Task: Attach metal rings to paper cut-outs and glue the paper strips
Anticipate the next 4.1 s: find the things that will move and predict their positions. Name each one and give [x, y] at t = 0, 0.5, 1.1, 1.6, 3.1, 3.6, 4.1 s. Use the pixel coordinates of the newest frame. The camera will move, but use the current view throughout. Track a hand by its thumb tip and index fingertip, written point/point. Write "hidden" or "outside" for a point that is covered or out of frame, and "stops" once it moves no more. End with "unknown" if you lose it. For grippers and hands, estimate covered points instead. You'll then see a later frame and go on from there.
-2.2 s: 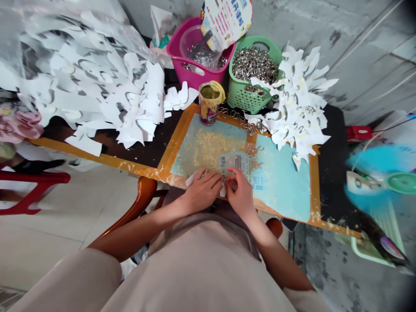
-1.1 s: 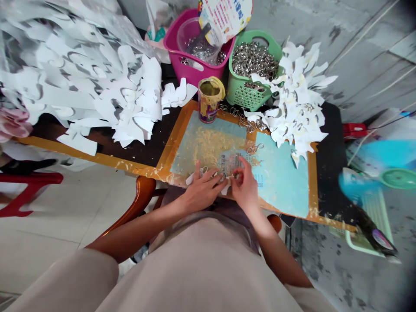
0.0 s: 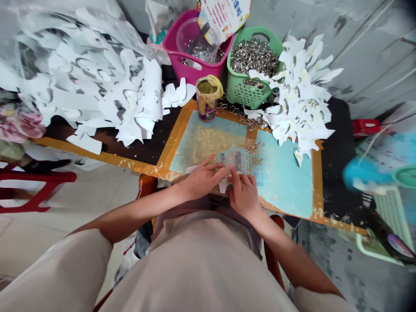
white paper cut-out with metal rings: [223, 184] [224, 184] [224, 184] [222, 184] [212, 199] [218, 198] [221, 190]
left hand: [222, 178]/[226, 179] [215, 177]/[219, 180] [214, 179]/[221, 182] [216, 179]/[221, 180] [226, 194]/[217, 200] [224, 189]/[222, 201] [232, 196]/[222, 199]
right hand: [234, 187]/[233, 165] [237, 184]/[236, 163] [233, 185]/[230, 166] [229, 181]/[226, 183] [222, 206]/[221, 173] [234, 202]/[239, 165] [242, 190]/[236, 164]

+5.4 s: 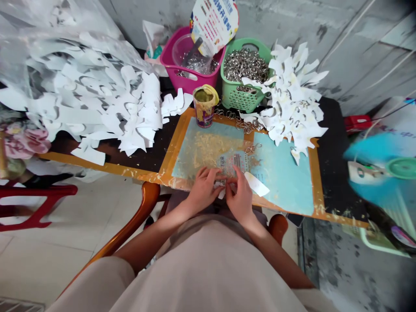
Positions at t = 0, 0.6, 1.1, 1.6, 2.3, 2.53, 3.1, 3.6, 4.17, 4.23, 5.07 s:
white paper cut-out with metal rings: [224, 188] [226, 188] [224, 190] [224, 190] [223, 189] [223, 191] [223, 191] [232, 187] [211, 184] [209, 181] [234, 203]
left hand: [221, 186]/[224, 175] [222, 187]/[226, 185] [221, 187]/[225, 187] [219, 183]/[226, 182] [221, 186]/[223, 186] [221, 185]/[221, 189] [217, 188]/[221, 191] [213, 193]/[220, 191] [201, 206]/[204, 179] [194, 195]/[193, 168] [239, 195]/[229, 203]
right hand: [230, 185]/[233, 166] [231, 184]/[238, 165] [234, 193]/[236, 174] [233, 191]/[237, 171] [228, 188]/[226, 176] [228, 187]/[226, 182] [227, 190]/[226, 189] [242, 177]/[236, 170] [227, 189]/[229, 188] [228, 189]/[230, 186] [243, 213]/[235, 220]

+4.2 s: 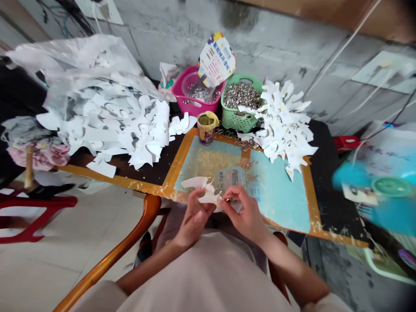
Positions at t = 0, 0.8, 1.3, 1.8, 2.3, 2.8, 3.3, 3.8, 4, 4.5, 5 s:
white paper cut-out with metal rings: [209, 194] [230, 214] [231, 208] [227, 203] [231, 209] [232, 229] [232, 223] [229, 204] [228, 203] [230, 217] [232, 195]
left hand: [194, 207]/[195, 182] [234, 206]/[226, 215] [232, 200]/[224, 212] [221, 198]/[224, 212] [229, 198]/[221, 206] [228, 211]/[217, 232] [229, 219]/[220, 231] [206, 190]/[213, 199] [205, 191]/[220, 192] [225, 198]/[222, 208] [211, 181]/[222, 185]
right hand: [226, 202]/[228, 200] [237, 222]/[231, 231] [237, 202]/[241, 212] [238, 204]/[241, 214] [241, 214]/[242, 216] [244, 227]/[242, 231] [239, 214]/[236, 225] [240, 209]/[233, 182] [237, 206]/[231, 180] [242, 210]/[237, 178] [245, 200]/[245, 176]

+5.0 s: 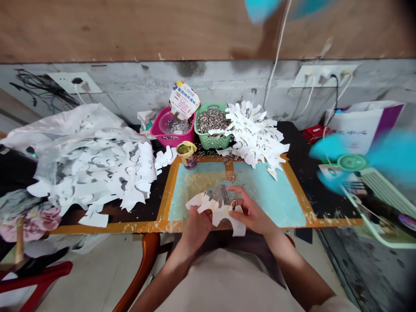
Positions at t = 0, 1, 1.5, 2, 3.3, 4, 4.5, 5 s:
white paper cut-out with metal rings: [218, 211] [202, 198] [203, 198] [209, 197] [208, 196] [209, 189] [207, 187] [212, 190]
left hand: [195, 203]/[209, 204] [215, 200]/[208, 199] [215, 196]/[207, 196] unknown
right hand: [230, 213]/[227, 190] [222, 199]/[217, 181] [226, 199]/[234, 179] [225, 192]/[229, 172] [227, 199]/[226, 201] [224, 192]/[222, 190] [221, 192]/[218, 194] [220, 191]/[223, 190]

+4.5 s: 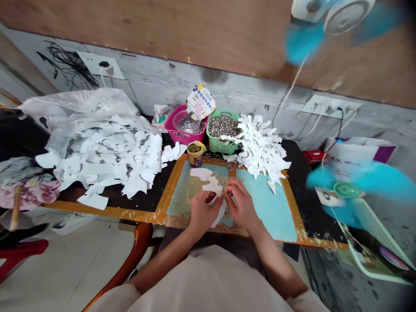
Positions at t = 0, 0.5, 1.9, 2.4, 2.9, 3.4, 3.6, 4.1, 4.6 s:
white paper cut-out with metal rings: [213, 188] [218, 191] [217, 210] [211, 202] [214, 212] [203, 205] [210, 214] [213, 207] [215, 207]
left hand: [220, 197]/[216, 201] [226, 201]/[217, 202] [212, 188]/[210, 197] [202, 189]/[208, 198] [220, 206]/[212, 209] [216, 204]/[207, 207] [216, 205]/[210, 209] [217, 206]/[211, 204] [224, 217]/[215, 214]
right hand: [227, 195]/[224, 197] [226, 194]/[228, 194] [240, 198]/[227, 209] [226, 202]/[230, 214] [232, 212]/[234, 223] [225, 217]/[223, 219] [225, 218]/[220, 219] [244, 203]/[223, 212] [227, 198]/[227, 209]

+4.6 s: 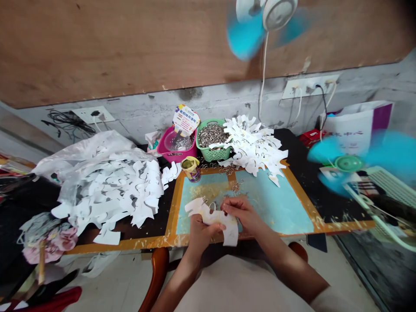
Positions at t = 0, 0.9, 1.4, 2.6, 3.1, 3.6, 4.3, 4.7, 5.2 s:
white paper cut-out with metal rings: [216, 217] [246, 136] hidden hidden hidden hidden hidden hidden hidden
left hand: [227, 224]/[218, 223] [210, 220]/[208, 210] [232, 207]/[232, 201] [238, 205]/[236, 201] [221, 206]/[220, 213] [223, 214]/[217, 215] [258, 240]/[247, 242] [242, 212]/[234, 214] [240, 216]/[229, 218]
right hand: [224, 205]/[228, 216] [245, 125]/[246, 123] [277, 183]/[254, 185] [317, 228]/[327, 236] [308, 226]/[324, 229] [346, 238]/[353, 238] [265, 246]/[260, 249] [240, 203]/[243, 216] [241, 220]/[244, 224]

